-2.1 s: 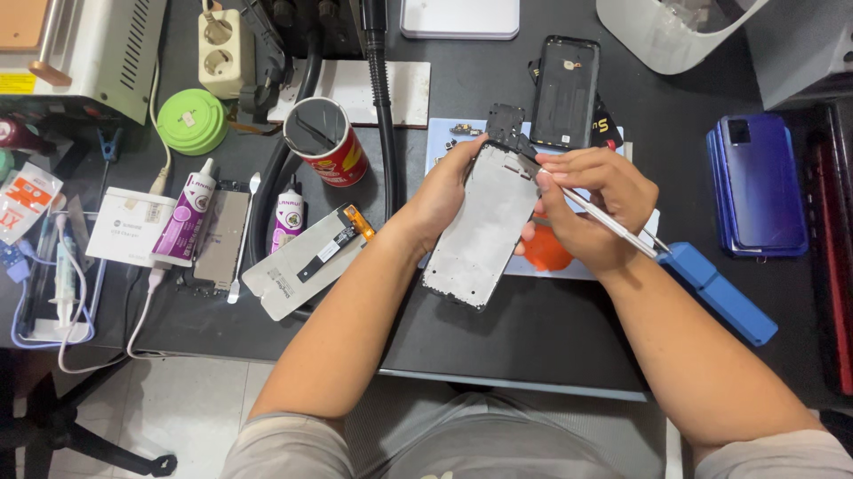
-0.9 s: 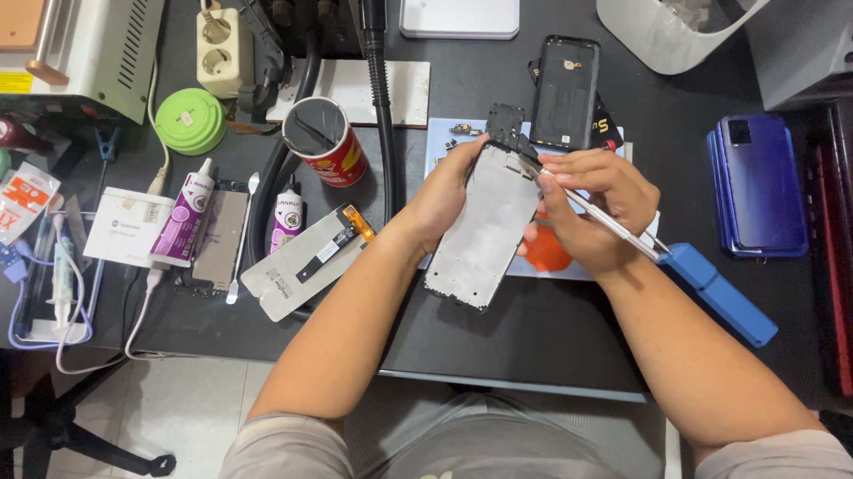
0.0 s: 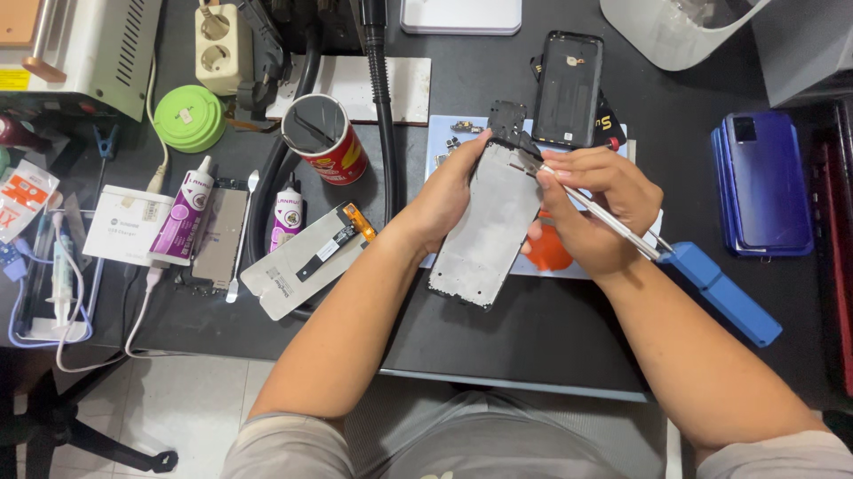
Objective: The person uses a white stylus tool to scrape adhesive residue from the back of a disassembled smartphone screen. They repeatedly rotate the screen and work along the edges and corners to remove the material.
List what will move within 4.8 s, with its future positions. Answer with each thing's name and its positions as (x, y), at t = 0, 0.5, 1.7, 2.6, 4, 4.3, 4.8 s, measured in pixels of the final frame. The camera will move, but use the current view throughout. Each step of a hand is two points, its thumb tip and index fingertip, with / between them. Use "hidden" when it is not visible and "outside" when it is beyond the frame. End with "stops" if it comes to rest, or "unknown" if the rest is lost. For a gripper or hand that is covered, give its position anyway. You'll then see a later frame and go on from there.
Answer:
white stylus-like scraper knife: (592, 208) (592, 207) (593, 212) (603, 217) (597, 181) (590, 181) (586, 186)
left hand: (486, 132)/(540, 165) (489, 134)/(544, 168) (483, 133)/(540, 164) (480, 130)/(543, 166) (495, 142)/(543, 191) stops
right hand: (541, 176)/(559, 179) (542, 178)/(558, 178) (543, 177)/(561, 180) (562, 182)/(568, 169) (536, 164)/(577, 170) (532, 166)/(578, 175) (529, 165)/(571, 183)

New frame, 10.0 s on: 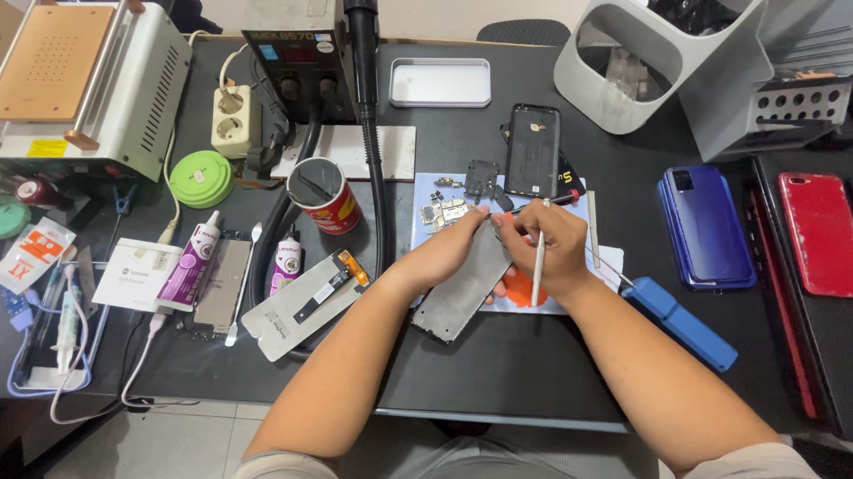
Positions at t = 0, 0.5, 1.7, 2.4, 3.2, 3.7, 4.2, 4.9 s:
right hand: (497, 219)/(532, 236) (497, 217)/(534, 234) (495, 216)/(528, 233) (496, 216)/(532, 232) (495, 215)/(521, 231) (514, 202)/(533, 219) (496, 213)/(533, 228) (499, 216)/(538, 234)

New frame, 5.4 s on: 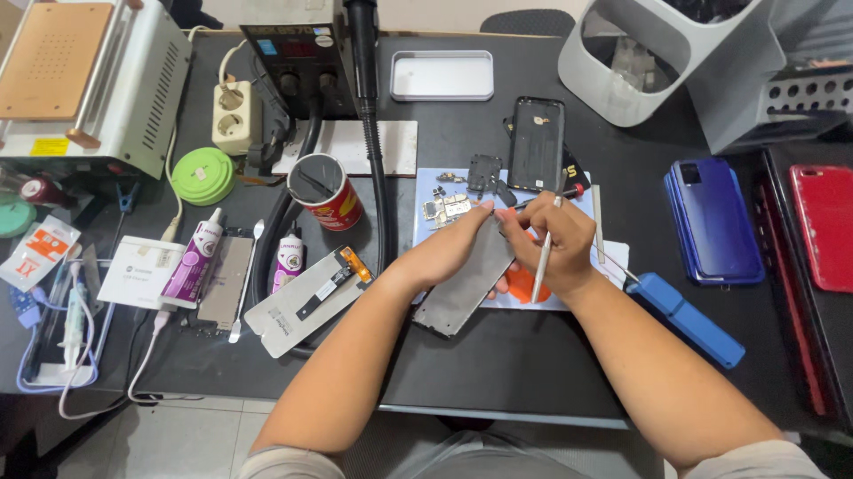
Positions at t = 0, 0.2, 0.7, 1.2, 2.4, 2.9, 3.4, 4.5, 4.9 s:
white stylus-like scraper knife: (549, 238) (549, 239) (551, 239) (550, 239) (529, 245) (528, 246) (539, 232) (533, 240) (536, 249)
right hand: (502, 215)/(539, 233) (502, 214)/(536, 231) (501, 213)/(539, 230) (500, 214)/(534, 230) (496, 217)/(513, 232) (499, 225)/(514, 238) (494, 217)/(533, 228) (493, 221)/(525, 237) (494, 225)/(529, 243)

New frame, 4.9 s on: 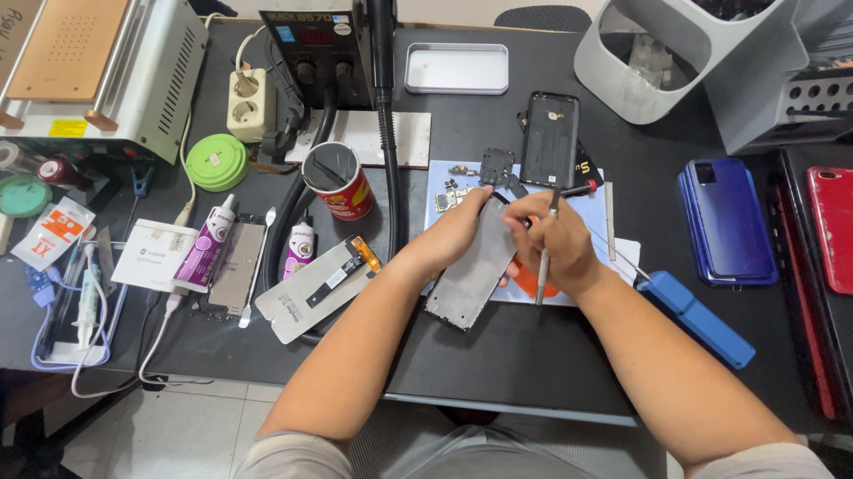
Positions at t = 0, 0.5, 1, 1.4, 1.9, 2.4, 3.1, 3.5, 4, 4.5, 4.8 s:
grey phone frame with black rim: (476, 262) (478, 265) (477, 271) (477, 270) (477, 263) (478, 263) (481, 244) (483, 232) (482, 234) (480, 228) (478, 225)
white stylus-like scraper knife: (548, 243) (559, 228) (531, 233) (541, 228) (543, 236) (577, 224) (575, 211) (595, 202) (593, 203) (586, 201) (583, 200)
left hand: (489, 186)/(521, 238) (488, 191)/(524, 237) (490, 193)/(521, 235) (494, 194)/(525, 241) (489, 189)/(522, 238) (489, 188)/(533, 231) (462, 164)/(535, 195) (465, 158)/(525, 188) (467, 161)/(523, 192) (453, 153)/(524, 173) (450, 153)/(520, 165)
right hand: (506, 218)/(541, 237) (509, 216)/(554, 221) (505, 205)/(525, 222) (512, 201)/(531, 214) (524, 212)/(537, 222) (545, 201)/(571, 213) (561, 178)/(572, 166) (576, 179)/(566, 155) (560, 182)/(570, 171) (551, 184)/(566, 175) (551, 184)/(562, 175)

